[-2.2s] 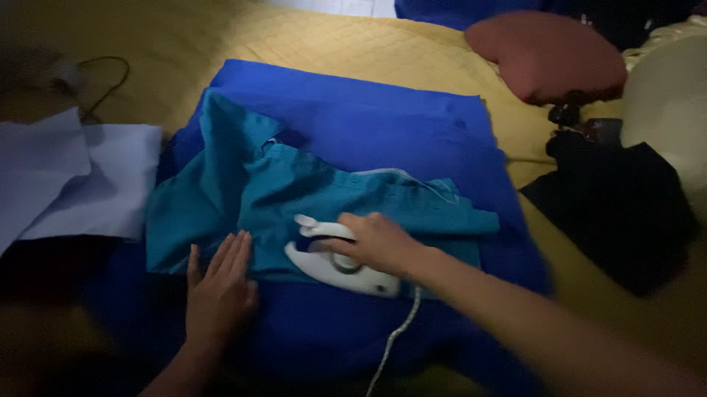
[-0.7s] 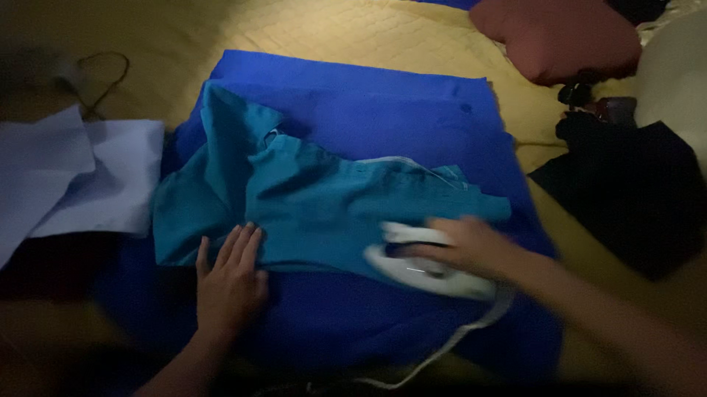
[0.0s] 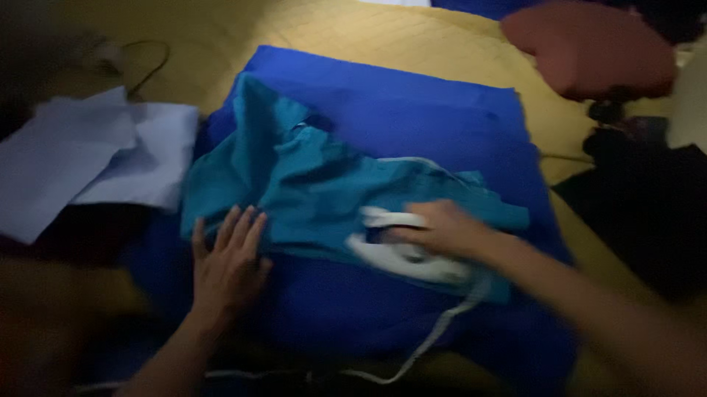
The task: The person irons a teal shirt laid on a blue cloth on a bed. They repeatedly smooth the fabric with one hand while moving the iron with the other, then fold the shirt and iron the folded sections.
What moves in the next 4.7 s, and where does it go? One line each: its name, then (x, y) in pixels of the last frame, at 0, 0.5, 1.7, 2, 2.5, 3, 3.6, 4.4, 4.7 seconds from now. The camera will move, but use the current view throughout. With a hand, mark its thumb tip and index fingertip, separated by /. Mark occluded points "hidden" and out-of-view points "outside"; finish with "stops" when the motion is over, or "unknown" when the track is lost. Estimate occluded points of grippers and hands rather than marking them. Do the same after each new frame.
white electric iron: (411, 249) (347, 236) (574, 249) stops
teal shirt: (337, 201) (337, 201) (355, 205) (353, 208) (357, 207) (442, 36) (333, 211) (359, 132) (355, 188)
left hand: (261, 261)/(256, 215) (241, 253)/(252, 215) (304, 206)/(279, 225) (278, 202)/(279, 218) (281, 211)/(277, 218) (261, 37)/(255, 42) (259, 190)/(241, 177) (278, 132)/(269, 129) (255, 194)/(237, 199)
right hand: (397, 237)/(412, 234) (334, 227)/(352, 220) (452, 297)/(436, 265) (492, 209)/(498, 221) (462, 306)/(463, 265) (602, 137)/(577, 88) (476, 298)/(468, 286) (504, 212)/(500, 190) (491, 303)/(482, 274)

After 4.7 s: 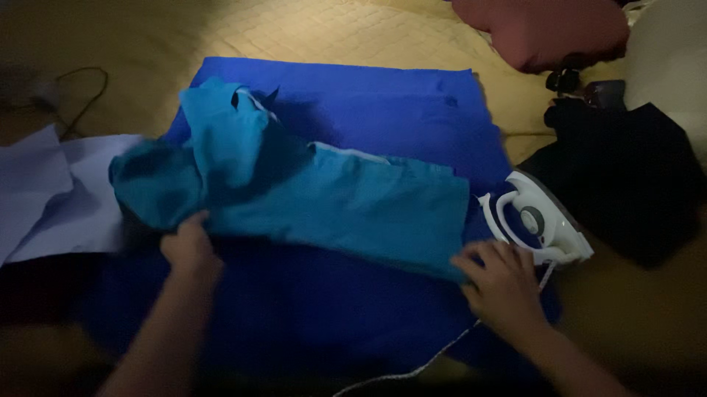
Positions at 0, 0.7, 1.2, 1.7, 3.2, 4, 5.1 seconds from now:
teal shirt: (304, 196) (313, 205) (290, 205) (269, 198) (315, 211) (387, 205) (397, 209)
left hand: (210, 215)/(193, 222) (204, 179)/(172, 165) (133, 186)/(97, 207) (90, 232)/(62, 232) (191, 159)/(191, 168) (400, 250)/(428, 215) (346, 224)/(340, 195)
right hand: (464, 288)/(451, 260) (364, 230)/(360, 198) (353, 209)/(361, 177) (267, 248)/(251, 196) (248, 233)/(256, 218) (442, 192)/(449, 186) (421, 236)/(440, 209)

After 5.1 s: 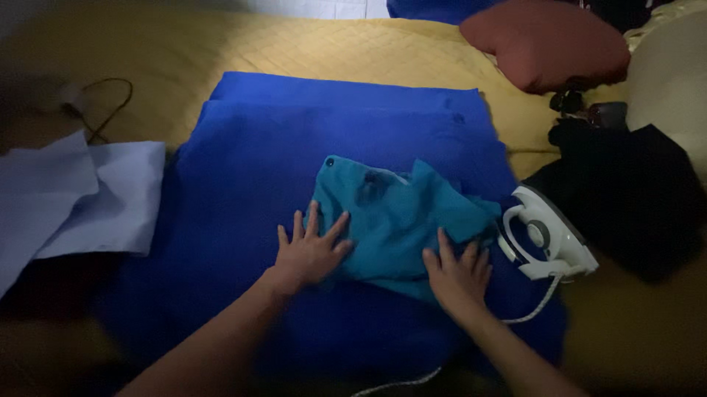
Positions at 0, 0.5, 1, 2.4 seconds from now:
teal shirt: (400, 226) (353, 235) (183, 248) (104, 228)
left hand: (350, 240)/(344, 211) (280, 237)/(286, 200) (59, 294)/(56, 236) (359, 222)/(356, 179)
right hand: (424, 253)/(443, 227) (384, 238)/(401, 198) (234, 247)/(249, 190) (377, 227)/(386, 189)

